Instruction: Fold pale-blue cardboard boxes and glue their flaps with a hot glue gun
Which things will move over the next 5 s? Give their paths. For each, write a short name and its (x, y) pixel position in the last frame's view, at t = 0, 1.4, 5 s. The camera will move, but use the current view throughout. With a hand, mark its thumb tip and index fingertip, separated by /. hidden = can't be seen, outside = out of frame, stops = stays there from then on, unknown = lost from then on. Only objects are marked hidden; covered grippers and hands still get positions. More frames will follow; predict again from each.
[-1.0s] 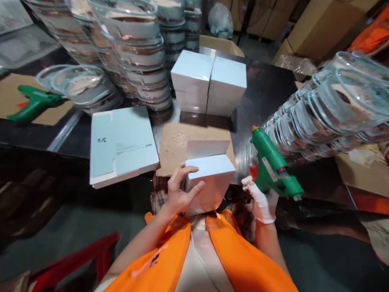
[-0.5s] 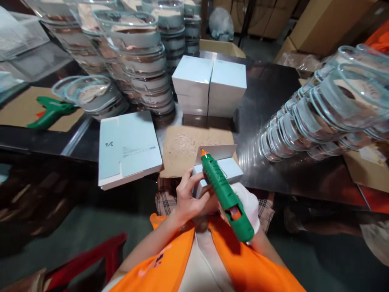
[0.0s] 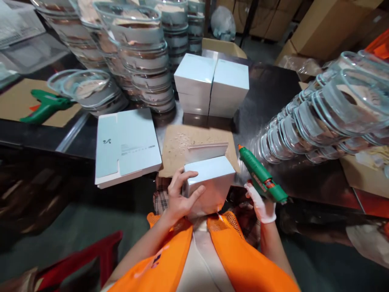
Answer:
green hot glue gun: (261, 174) (249, 158) (249, 158)
pale-blue cardboard box: (208, 180) (210, 198) (213, 174)
round glass container with lid: (361, 101) (361, 101) (215, 180)
left hand: (201, 185)/(195, 175) (195, 181)/(192, 176) (189, 199)/(191, 182)
right hand: (245, 182)/(242, 182) (225, 187)/(220, 171) (233, 195)/(222, 174)

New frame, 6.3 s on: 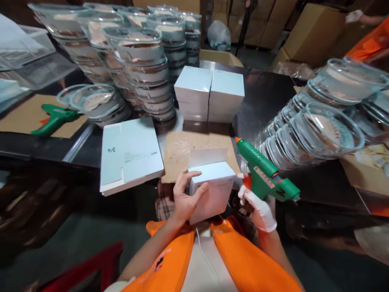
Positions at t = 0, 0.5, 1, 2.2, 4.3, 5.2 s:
green hot glue gun: hidden (226, 190) (260, 176) (243, 164) stops
pale-blue cardboard box: (211, 188) (214, 185) (210, 191) (209, 200) (248, 113) (247, 115)
pale-blue cardboard box: (130, 152) (130, 152) (130, 152) (130, 152) hidden (190, 203)

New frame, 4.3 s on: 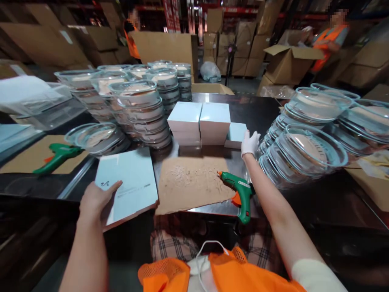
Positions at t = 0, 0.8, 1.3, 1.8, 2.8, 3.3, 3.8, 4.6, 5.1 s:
green hot glue gun: (239, 190) (239, 190) (239, 190) (239, 190) (252, 182) (227, 231) (229, 208) (232, 183) (232, 183)
pale-blue cardboard box: hidden (178, 240) (177, 222) (207, 222) (193, 218) (204, 208) (200, 215) (202, 223) (198, 236)
right hand: (244, 133)/(250, 131) (211, 233)/(205, 231) (229, 241)/(226, 214) (227, 222)/(226, 205) (243, 198)/(251, 198) (214, 238)/(218, 234) unknown

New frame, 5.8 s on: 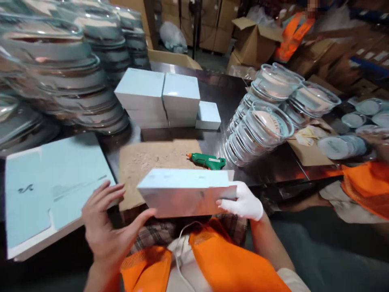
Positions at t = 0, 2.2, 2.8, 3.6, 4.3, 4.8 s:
green hot glue gun: (207, 161) (207, 161) (207, 161) (233, 156) (203, 191) (210, 163)
pale-blue cardboard box: (185, 191) hidden (175, 184) (177, 199) (180, 196) (176, 203)
right hand: (207, 199)/(211, 204) (220, 180)/(221, 159) (197, 171)/(204, 152) (216, 175)/(221, 173) (198, 202)/(203, 204) (209, 162)/(206, 174)

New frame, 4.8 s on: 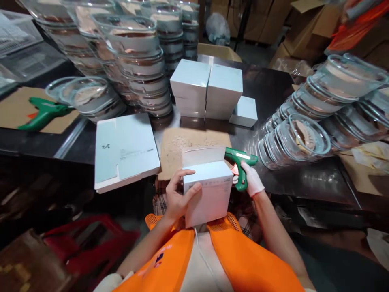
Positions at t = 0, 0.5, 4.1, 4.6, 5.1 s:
pale-blue cardboard box: (207, 190) (213, 192) (250, 103) stops
pale-blue cardboard box: (125, 149) (125, 149) hidden hidden (214, 188)
right hand: (240, 160)/(234, 172) (227, 164)/(224, 160) (240, 204)/(240, 173) unknown

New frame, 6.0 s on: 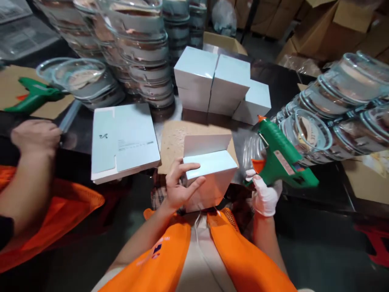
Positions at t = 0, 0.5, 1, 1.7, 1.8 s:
green hot glue gun: (281, 156) (269, 164) (258, 171) (242, 150) (242, 150)
pale-blue cardboard box: (208, 172) (217, 172) (209, 176) (210, 185) (210, 189)
left hand: (204, 178)/(198, 169) (213, 184)/(208, 175) (202, 180)/(198, 173) (200, 182)/(194, 172) (193, 182)/(183, 163)

